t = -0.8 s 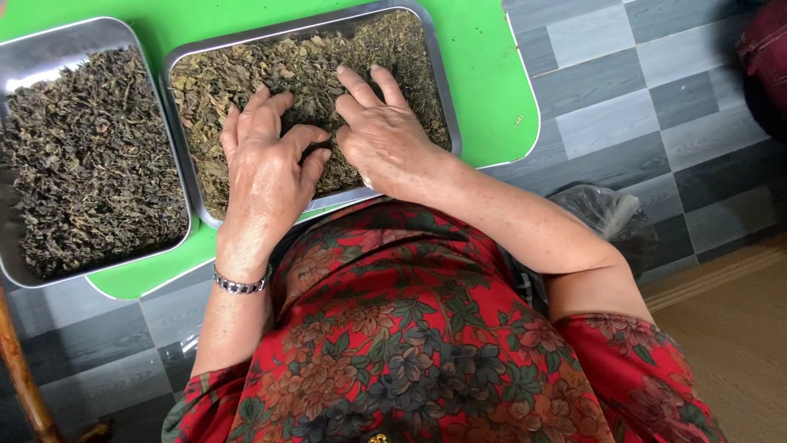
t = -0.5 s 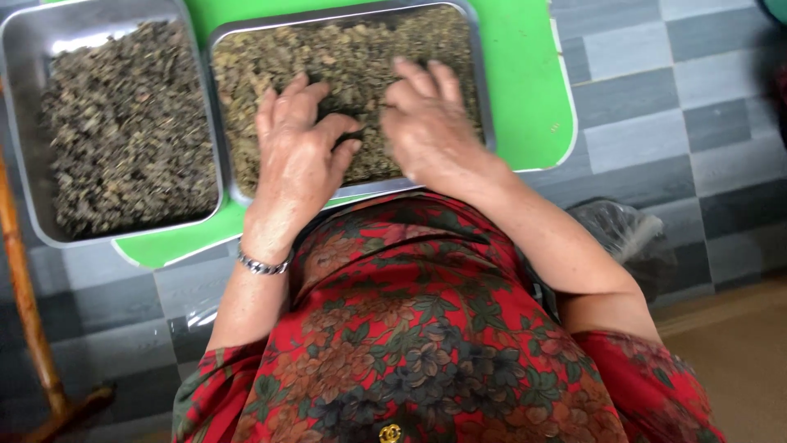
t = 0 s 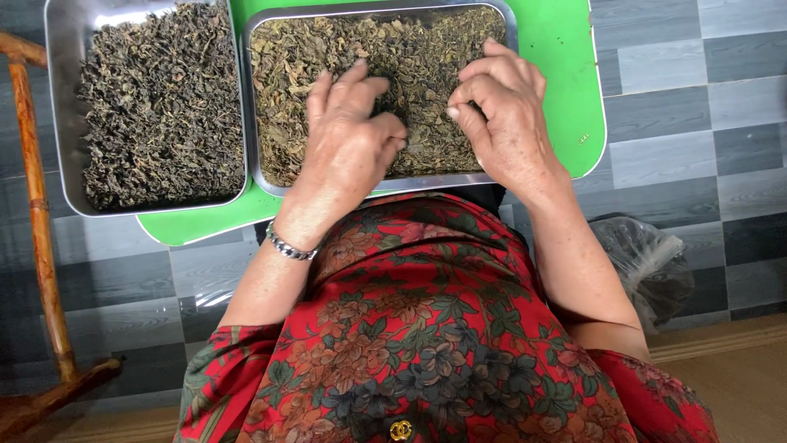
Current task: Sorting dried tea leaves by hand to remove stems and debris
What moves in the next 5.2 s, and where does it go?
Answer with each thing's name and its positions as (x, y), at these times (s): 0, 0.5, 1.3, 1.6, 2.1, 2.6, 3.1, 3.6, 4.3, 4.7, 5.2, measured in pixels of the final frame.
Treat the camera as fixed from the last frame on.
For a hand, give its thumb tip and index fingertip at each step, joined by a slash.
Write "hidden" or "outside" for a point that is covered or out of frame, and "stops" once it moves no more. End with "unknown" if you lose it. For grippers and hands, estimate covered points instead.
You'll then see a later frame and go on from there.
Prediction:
pinch of dried tea leaves: hidden hidden hidden hidden (379, 105) (242, 125) (120, 143) (122, 152) hidden hidden hidden
left hand: (398, 141)/(398, 137) (412, 129)/(404, 140) (406, 127)/(403, 137) (416, 127)/(414, 124) (412, 106)/(402, 120) (320, 88)/(324, 86) (137, 114)/(140, 117) (147, 105)/(138, 121) (408, 103)/(421, 107) (421, 146)/(416, 137) (417, 138)/(422, 138)
right hand: (448, 110)/(453, 106) (446, 118)/(449, 112) (448, 123)/(454, 117) (449, 120)/(453, 113) (451, 121)/(453, 112) (454, 124)/(456, 113) (450, 131)/(454, 123) (455, 139)/(457, 134) stops

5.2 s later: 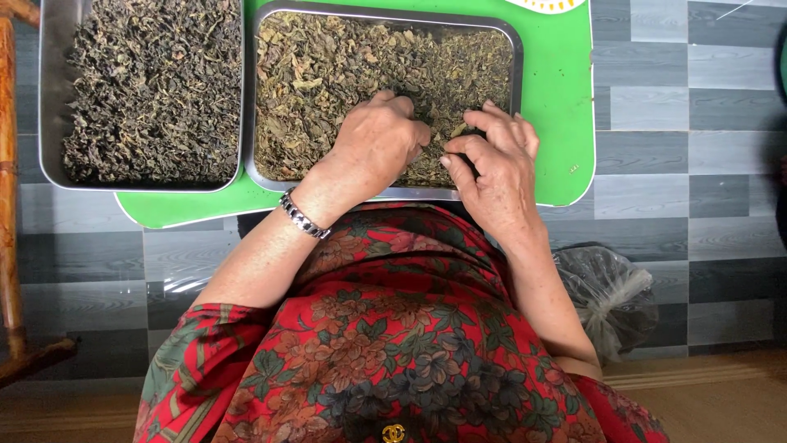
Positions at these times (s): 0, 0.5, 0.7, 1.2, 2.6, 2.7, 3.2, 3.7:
pinch of dried tea leaves: hidden hidden hidden (429, 129) (81, 120) (78, 132) hidden hidden
left hand: (413, 148)/(418, 149) (410, 150)/(414, 154) (406, 143)/(413, 141) (418, 142)/(416, 139) (87, 92)/(93, 108) (91, 111)/(87, 114) (242, 105)/(247, 108) (368, 137)/(377, 130)
right hand: (444, 156)/(450, 151) (445, 156)/(450, 151) (445, 157)/(450, 152) (444, 156)/(450, 151) (424, 144)/(423, 147) (414, 152)/(407, 156) (413, 146)/(407, 140) (422, 138)/(422, 137)

